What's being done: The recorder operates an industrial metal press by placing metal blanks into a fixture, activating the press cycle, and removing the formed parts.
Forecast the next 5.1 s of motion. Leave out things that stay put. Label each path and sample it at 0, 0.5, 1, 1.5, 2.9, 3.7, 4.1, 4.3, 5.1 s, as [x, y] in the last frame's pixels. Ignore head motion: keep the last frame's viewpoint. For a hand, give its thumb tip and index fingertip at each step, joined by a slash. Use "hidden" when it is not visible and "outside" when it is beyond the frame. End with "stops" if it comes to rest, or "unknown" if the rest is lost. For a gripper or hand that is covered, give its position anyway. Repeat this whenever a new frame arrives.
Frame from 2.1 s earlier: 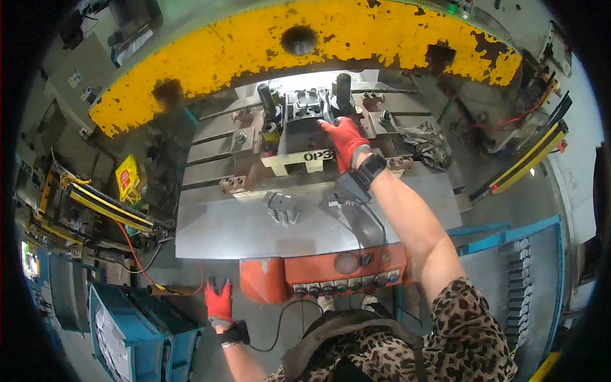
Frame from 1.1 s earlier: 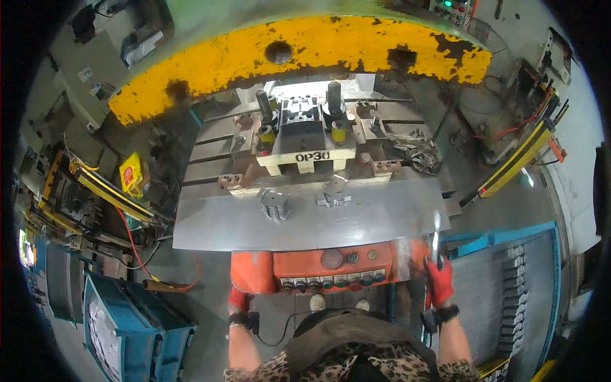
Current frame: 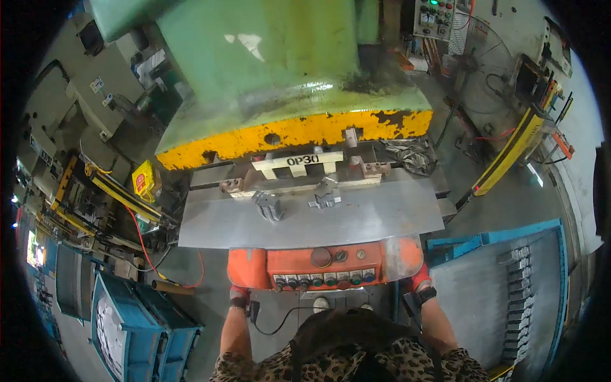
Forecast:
metal tongs with red handles: hidden hidden [432, 275] [375, 221] [342, 218] [318, 151] [307, 126] [316, 127] [309, 121]
stamped steel plate: [289, 113] [289, 113] [300, 110] [299, 114] hidden [267, 198] stops
stamped steel plate: hidden hidden [330, 183] [330, 183] [308, 182] [284, 123] [277, 113] [286, 111] [283, 113]
left hand: [250, 276]/[246, 268] [216, 256]/[209, 256] [298, 110]/[281, 110] [302, 116]/[286, 114] [282, 195]/[264, 174] [235, 189]/[232, 176] [199, 269]/[197, 264] [215, 272]/[212, 269] [221, 268]/[219, 265]
right hand: [407, 260]/[405, 256] [410, 269]/[409, 263] [440, 280]/[431, 283] [375, 234]/[374, 229] [340, 238]/[338, 228] [326, 178]/[322, 160] [310, 121]/[309, 124] [313, 122]/[313, 128] [305, 125]/[318, 131]

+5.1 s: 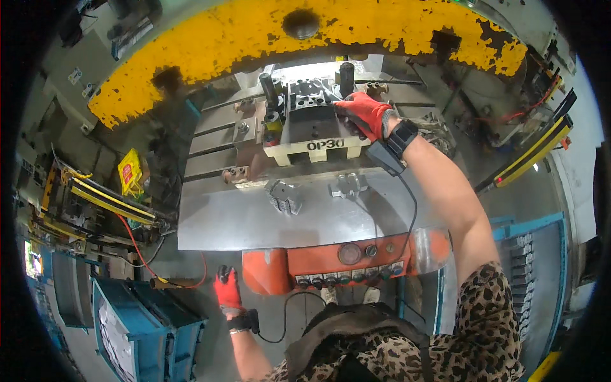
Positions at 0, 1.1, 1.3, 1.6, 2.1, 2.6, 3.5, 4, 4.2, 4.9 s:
metal tongs with red handles: [335, 100] [458, 271] hidden hidden hidden hidden [412, 229] [386, 209] [397, 218] [340, 108]
stamped steel plate: [307, 90] [326, 89] [326, 89] [326, 89] [326, 89] [326, 89] [318, 88] [291, 188] [290, 198] [286, 189]
stamped steel plate: hidden hidden hidden hidden hidden hidden [355, 185] [355, 185] [355, 185] [316, 86]
left hand: [231, 271]/[227, 267] [264, 279]/[260, 269] [264, 278]/[264, 268] [267, 288]/[266, 273] [259, 274]/[261, 266] [226, 245]/[219, 245] [327, 86]/[305, 86] [292, 191]/[276, 166] [297, 200]/[279, 182] [241, 239]/[219, 224]
right hand: [332, 105]/[344, 111] [448, 272]/[451, 265] [432, 263]/[432, 256] [426, 250]/[423, 246] [428, 248]/[424, 243] [440, 257]/[435, 253] [412, 247]/[408, 244] [386, 220]/[383, 225] [398, 229]/[395, 234] [342, 110]/[343, 113]

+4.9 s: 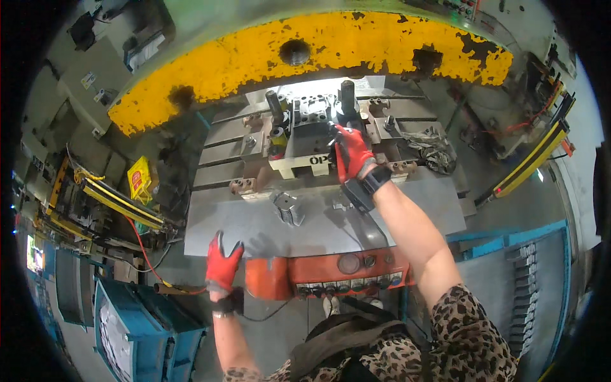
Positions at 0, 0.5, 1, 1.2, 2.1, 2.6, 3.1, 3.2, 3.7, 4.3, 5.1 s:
metal tongs with red handles: [334, 125] [330, 125] [326, 125] [323, 126] [324, 119] [398, 198] hidden hidden hidden hidden [448, 280]
left hand: [241, 249]/[221, 234] [229, 259]/[216, 249] [234, 262]/[221, 252] [233, 264]/[221, 254] [231, 274]/[218, 266] [230, 289]/[225, 286] [262, 288]/[262, 279] [265, 283]/[266, 274] [254, 282]/[257, 276] [232, 270]/[224, 266] [325, 101]/[307, 101]
right hand: [336, 126]/[337, 130] [328, 122]/[331, 125] [323, 121]/[328, 121] [321, 123]/[326, 125] [314, 117]/[318, 129] [393, 219]/[392, 205] [424, 278]/[424, 272] [430, 270]/[431, 262] [421, 261]/[420, 256] [424, 262]/[422, 256] [444, 288]/[443, 288]

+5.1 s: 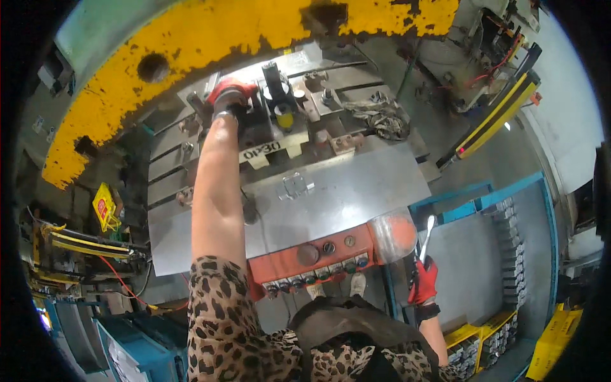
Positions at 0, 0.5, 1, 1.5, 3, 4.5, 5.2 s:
metal tongs with red handles: [423, 253] [350, 224] [331, 215] [318, 187] [264, 118] hidden hidden
stamped steel plate: [246, 96] [233, 196] [239, 206] [233, 200] stops
stamped steel plate: [296, 185] [296, 185] [296, 185] [282, 153] [242, 95] stops
left hand: [260, 87]/[242, 90] [238, 198]/[222, 183] [243, 214]/[225, 190] [223, 247]/[199, 225] [212, 269]/[194, 257] [244, 290]/[237, 276] [213, 278]/[212, 277]
right hand: [420, 262]/[420, 261] [353, 244]/[351, 233] [335, 229]/[335, 220] [318, 204]/[313, 203] [264, 141]/[281, 136] [395, 235]/[394, 230] [396, 234]/[394, 227]

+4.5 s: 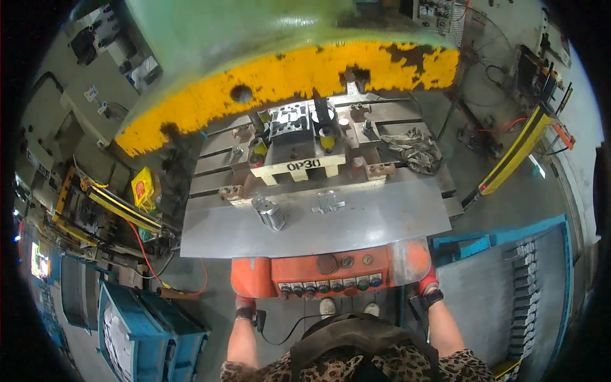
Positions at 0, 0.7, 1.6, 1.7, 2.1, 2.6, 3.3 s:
metal tongs with red handles: hidden hidden [440, 294] [445, 290] [474, 279] [398, 257] [361, 257]
stamped steel plate: [288, 116] [288, 116] [282, 140] [281, 144] [278, 159] [269, 210] [263, 218]
left hand: [260, 292]/[256, 279] [233, 275]/[232, 274] [302, 111]/[288, 112] [300, 105]/[286, 107] [282, 162]/[272, 153] [277, 216]/[265, 195] [264, 229]/[266, 200]
right hand: [412, 263]/[411, 259] [412, 263]/[413, 257] [433, 297]/[432, 299] [435, 292]/[434, 292] [457, 292]/[465, 280] [393, 283]/[395, 264] [355, 277]/[361, 263]

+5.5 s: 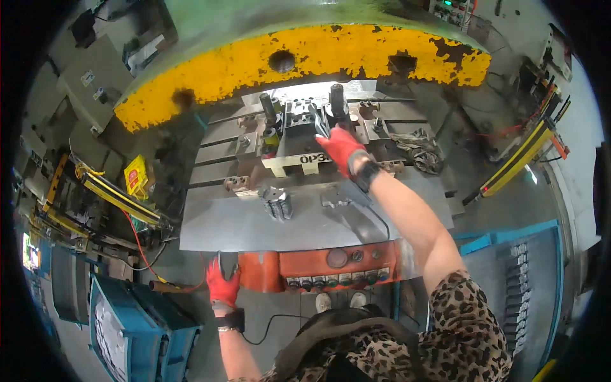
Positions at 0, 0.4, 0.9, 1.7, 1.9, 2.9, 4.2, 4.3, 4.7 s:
metal tongs with red handles: [322, 124] [343, 115] [443, 276] hidden hidden [445, 291] [367, 218] [366, 211] [332, 127]
stamped steel plate: [303, 107] [307, 106] [307, 106] hidden hidden hidden [281, 196] [281, 197] [276, 192]
stamped steel plate: hidden [339, 196] [339, 196] [339, 196] [339, 196] [339, 196] [338, 193] [335, 185] [309, 105]
left hand: [238, 271]/[218, 257] [234, 254]/[221, 242] [252, 277]/[252, 270] [240, 276]/[247, 266] [249, 273]/[254, 267] [330, 106]/[309, 104] [286, 201]/[267, 183] [283, 203]/[264, 179] [251, 227]/[231, 209]
right hand: [316, 139]/[330, 141] [343, 131]/[346, 131] [434, 279]/[435, 275] [412, 262]/[413, 255] [416, 262]/[417, 257] [437, 302]/[442, 298] [368, 226]/[364, 228] [369, 218]/[365, 221] [339, 130]/[338, 133]

